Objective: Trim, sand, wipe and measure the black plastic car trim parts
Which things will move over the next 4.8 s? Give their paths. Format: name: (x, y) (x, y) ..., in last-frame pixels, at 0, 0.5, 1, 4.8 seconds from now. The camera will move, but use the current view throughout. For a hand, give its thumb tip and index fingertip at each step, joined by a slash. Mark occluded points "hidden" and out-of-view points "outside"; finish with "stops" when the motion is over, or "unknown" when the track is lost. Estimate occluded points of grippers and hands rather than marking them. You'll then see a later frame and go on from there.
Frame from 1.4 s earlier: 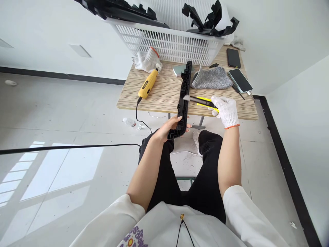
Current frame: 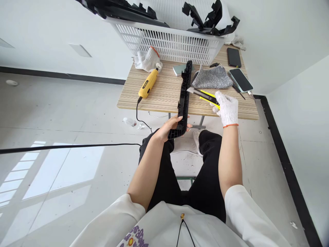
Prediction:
yellow utility knife: (206, 97) (204, 100) (204, 98) (202, 90)
right hand: (214, 90)/(215, 100) (215, 89)/(214, 99) (214, 90)/(214, 100) (209, 83)/(209, 90)

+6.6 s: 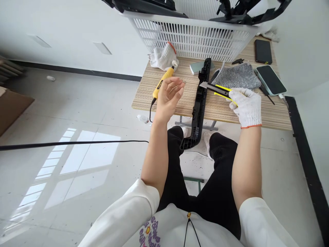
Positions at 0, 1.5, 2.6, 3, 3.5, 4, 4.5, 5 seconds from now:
yellow utility knife: (220, 91) (219, 93) (219, 92) (221, 90) (225, 83) (234, 81) (230, 82) (232, 80)
left hand: (183, 91)/(179, 81) (198, 107)/(193, 112) (199, 101)/(194, 112) (200, 102)/(193, 113) (202, 108)/(190, 116) stops
right hand: (227, 92)/(231, 92) (228, 91)/(229, 92) (227, 91)/(229, 92) (228, 90)/(232, 89) (231, 90)/(235, 83) (235, 89)/(240, 81) stops

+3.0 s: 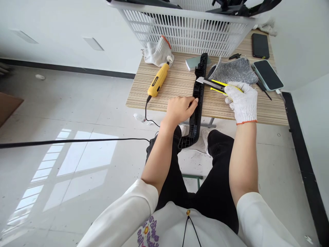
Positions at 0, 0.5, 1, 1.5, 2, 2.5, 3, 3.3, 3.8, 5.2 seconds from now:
yellow utility knife: (218, 86) (223, 79) (232, 77) (227, 78) (229, 75) (226, 78) (228, 77) (224, 80) (226, 79) (218, 82)
left hand: (197, 99)/(190, 110) (199, 105)/(187, 113) (199, 105)/(188, 115) (199, 104)/(189, 114) (199, 104)/(188, 114) (199, 104)/(188, 114) (196, 102)/(187, 113) (195, 102)/(187, 113) (197, 99)/(189, 111) (201, 110)/(198, 105)
right hand: (226, 86)/(229, 85) (229, 86)/(233, 78) (232, 84)/(237, 77) (233, 84)/(237, 77) (232, 83)/(235, 78) (233, 83)/(237, 76) (231, 83)/(235, 77) (232, 83)/(237, 76) (231, 85)/(235, 80) (227, 85)/(229, 82)

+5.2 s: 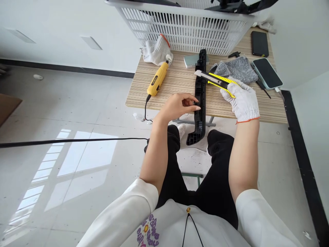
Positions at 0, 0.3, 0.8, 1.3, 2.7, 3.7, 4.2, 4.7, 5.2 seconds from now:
long black plastic trim part: (200, 97) (201, 98) (198, 99) (192, 92) (198, 91) (197, 91) (198, 90) (195, 89) (196, 88)
yellow utility knife: (217, 80) (221, 78) (218, 80) (219, 82) (219, 79) (212, 84) (227, 82) (230, 78) (236, 78)
left hand: (201, 109)/(198, 104) (201, 109)/(197, 104) (201, 107)/(194, 105) (198, 101)/(192, 99) (199, 100)/(196, 96) stops
right hand: (226, 84)/(228, 81) (229, 82)/(231, 80) (228, 83)/(230, 81) (226, 87)/(228, 82) (223, 84)/(225, 80) (223, 83)/(222, 82) (236, 81)/(228, 84) (238, 78)/(228, 84) (229, 93)/(230, 82)

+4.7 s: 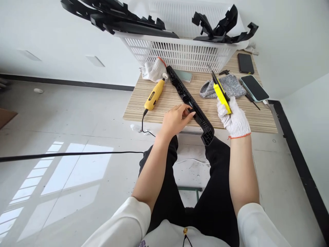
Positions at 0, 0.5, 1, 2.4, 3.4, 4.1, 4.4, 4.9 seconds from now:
long black plastic trim part: (190, 102) (190, 102) (196, 97) (193, 93) (195, 91) stops
yellow utility knife: (221, 93) (225, 93) (220, 95) (221, 97) (233, 98) (239, 104) (244, 108) (249, 110)
left hand: (193, 113)/(191, 110) (193, 112)/(190, 110) (203, 107)/(197, 105) (197, 105)/(200, 96) (202, 111)/(206, 102) stops
right hand: (228, 93)/(219, 98) (220, 106)/(221, 97) (218, 105)/(220, 97) (225, 104)/(227, 97) (236, 105)/(238, 99) (243, 111)/(246, 104) (248, 116)/(250, 108) (253, 118)/(256, 110)

